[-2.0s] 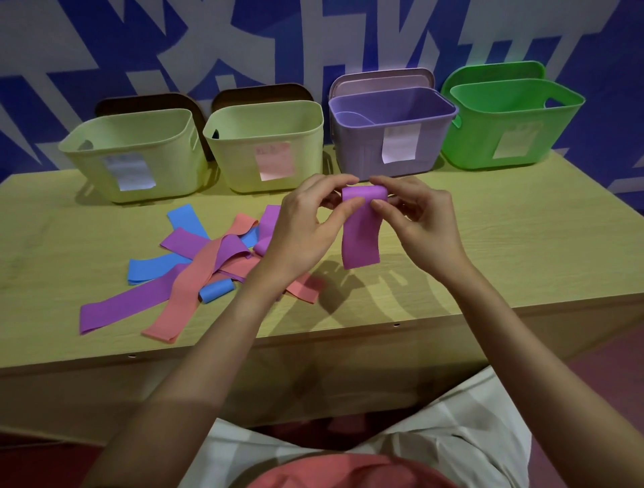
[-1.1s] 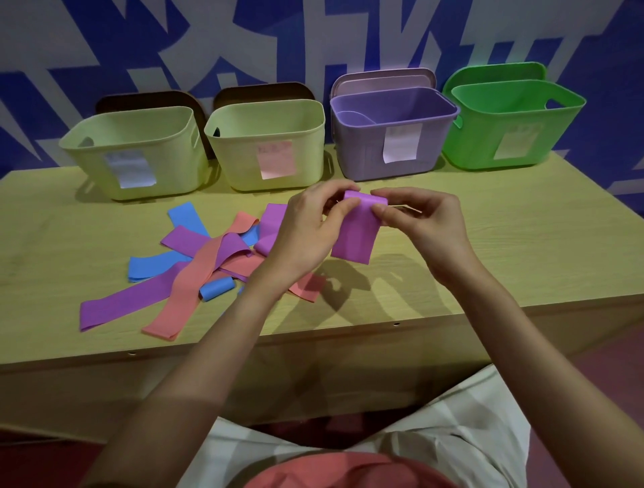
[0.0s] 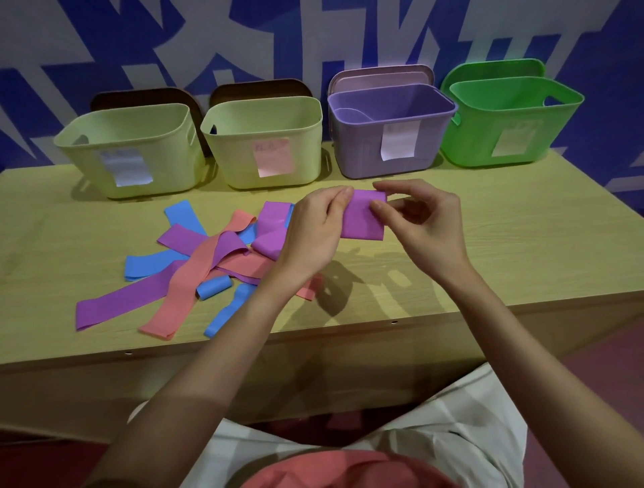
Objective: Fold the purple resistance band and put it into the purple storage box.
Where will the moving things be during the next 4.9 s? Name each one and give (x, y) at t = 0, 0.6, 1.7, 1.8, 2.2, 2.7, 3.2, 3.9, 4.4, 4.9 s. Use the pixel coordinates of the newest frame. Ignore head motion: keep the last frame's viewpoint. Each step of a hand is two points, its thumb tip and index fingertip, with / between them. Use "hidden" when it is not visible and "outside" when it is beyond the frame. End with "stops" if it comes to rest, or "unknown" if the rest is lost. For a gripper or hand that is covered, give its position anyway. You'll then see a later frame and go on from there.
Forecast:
purple resistance band: (363, 213) (363, 214) (384, 172) (388, 158) (405, 77) (403, 102) (411, 135) (407, 133) hidden hidden
left hand: (347, 187)/(342, 216) (350, 194)/(353, 212) (371, 169)/(369, 172) (374, 156)/(363, 159) (392, 73)/(390, 90) (363, 114)/(355, 87) (349, 119)/(339, 104) (349, 119)/(340, 106) (348, 84)/(342, 67) (278, 180)/(277, 168)
right hand: (373, 204)/(375, 185) (372, 208)/(374, 190) (389, 175)/(388, 170) (395, 161)/(390, 160) (410, 70)/(409, 75) (392, 98)/(411, 97) (397, 141)/(404, 129) (405, 123)/(404, 134) (394, 63)/(399, 80) (345, 173)/(350, 164)

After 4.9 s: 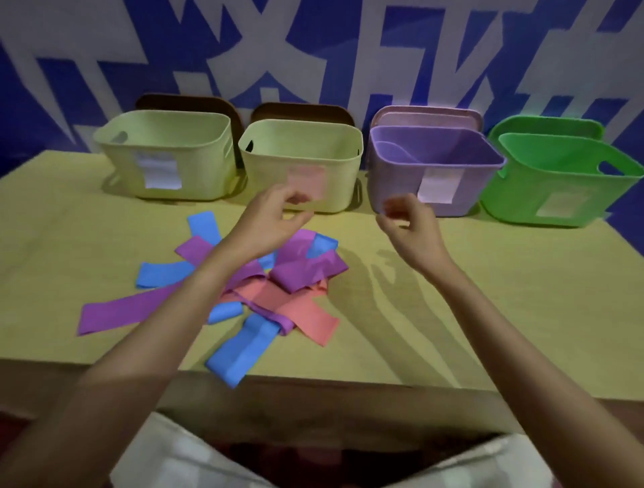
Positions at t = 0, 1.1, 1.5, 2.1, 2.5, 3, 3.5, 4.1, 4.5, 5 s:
purple resistance band: (300, 266) (299, 269) (310, 268) (293, 261) (334, 250) (355, 242) (380, 271) (383, 288) (389, 281) (387, 294)
left hand: (307, 214)/(309, 201) (295, 232)/(298, 231) (266, 220)/(266, 215) (248, 213)/(251, 194) (249, 236)/(261, 215) (272, 233)/(265, 237) (360, 324)/(360, 327) (367, 350)/(376, 352) (372, 329)/(380, 332) (365, 367)/(362, 351)
right hand: (378, 217)/(384, 207) (338, 271)/(341, 270) (365, 257)/(375, 253) (355, 288)/(348, 281) (414, 261)/(418, 251) (443, 255)/(450, 249) (418, 221)/(404, 218) (410, 280)/(400, 277) (393, 340)/(393, 329) (384, 369)/(384, 362)

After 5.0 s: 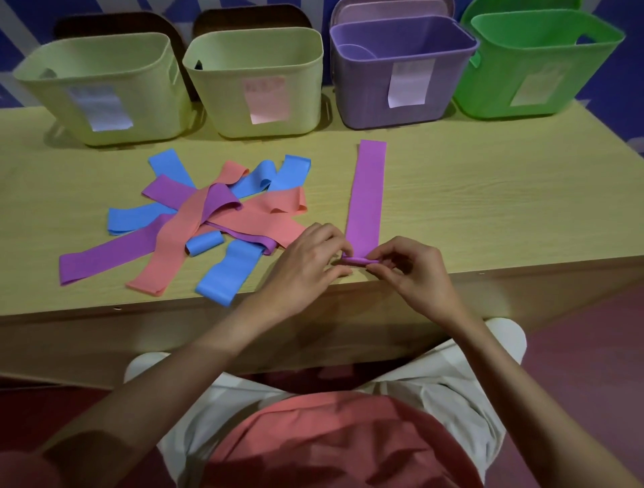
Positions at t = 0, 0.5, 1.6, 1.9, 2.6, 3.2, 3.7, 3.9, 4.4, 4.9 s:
left hand: (351, 268)/(346, 253) (349, 266)/(348, 258) (347, 260)/(346, 260) (351, 257)/(348, 254) (346, 257)/(347, 252) (346, 252)/(346, 249) (340, 248)/(348, 245) (334, 244)/(347, 243) (353, 238)/(351, 234) (355, 239)/(351, 234)
right hand: (369, 267)/(368, 259) (368, 269)/(368, 261) (374, 262)/(375, 263) (373, 262)/(374, 263) (374, 257)/(373, 255) (372, 256)/(377, 251) (373, 248)/(376, 242) (370, 247)/(374, 240) stops

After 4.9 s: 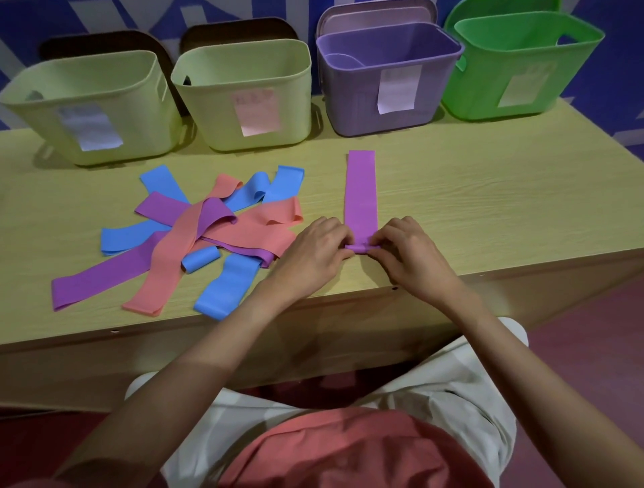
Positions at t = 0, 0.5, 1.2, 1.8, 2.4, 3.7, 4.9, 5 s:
left hand: (353, 247)/(349, 242) (350, 240)/(353, 228) (352, 233)/(350, 230) (351, 233)/(350, 227) (353, 223)/(354, 215) (354, 203)/(358, 190) (351, 201)/(354, 192) (351, 198)/(356, 192)
right hand: (369, 249)/(373, 245) (370, 247)/(373, 239) (372, 241)/(375, 235) (368, 241)/(372, 233) (372, 230)/(371, 218) (379, 207)/(381, 192) (375, 208)/(376, 190) (372, 209)/(373, 189)

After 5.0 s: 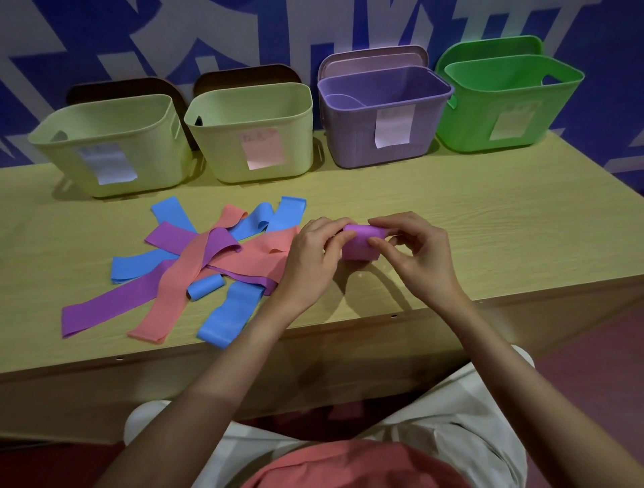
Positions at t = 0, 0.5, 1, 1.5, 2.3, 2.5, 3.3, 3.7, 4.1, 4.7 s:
left hand: (349, 228)/(354, 223) (350, 226)/(353, 219) (353, 225)/(355, 213) (354, 226)/(354, 213) (355, 229)/(355, 218) (352, 223)/(355, 220) (353, 221)/(353, 207) (346, 215)/(348, 214) (346, 216)/(347, 212) (339, 212)/(340, 223)
right hand: (370, 239)/(370, 221) (370, 236)/(372, 217) (374, 228)/(375, 215) (376, 231)/(375, 217) (377, 232)/(376, 218) (374, 235)/(374, 218) (376, 230)/(379, 209) (370, 233)/(373, 211) (369, 230)/(369, 214) (363, 233)/(363, 212)

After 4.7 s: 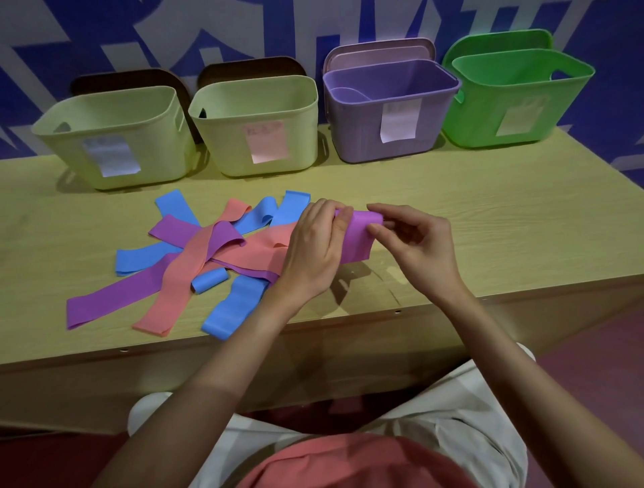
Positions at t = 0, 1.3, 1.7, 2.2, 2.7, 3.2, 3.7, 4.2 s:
purple resistance band: (358, 234) (355, 235) (360, 233) (357, 235) (366, 224) (367, 174) (375, 91) (374, 21)
left hand: (345, 207)/(346, 218) (337, 202)/(337, 225) (344, 205)/(337, 226) (336, 203)/(330, 236) (362, 239)/(356, 211) (361, 190)/(359, 178) (368, 109)/(376, 106) (371, 27)/(377, 35)
right hand: (369, 228)/(369, 206) (359, 236)/(360, 212) (363, 230)/(364, 214) (356, 239)/(361, 215) (370, 225)/(370, 200) (378, 180)/(382, 160) (383, 99)/(384, 78) (376, 17)/(379, 13)

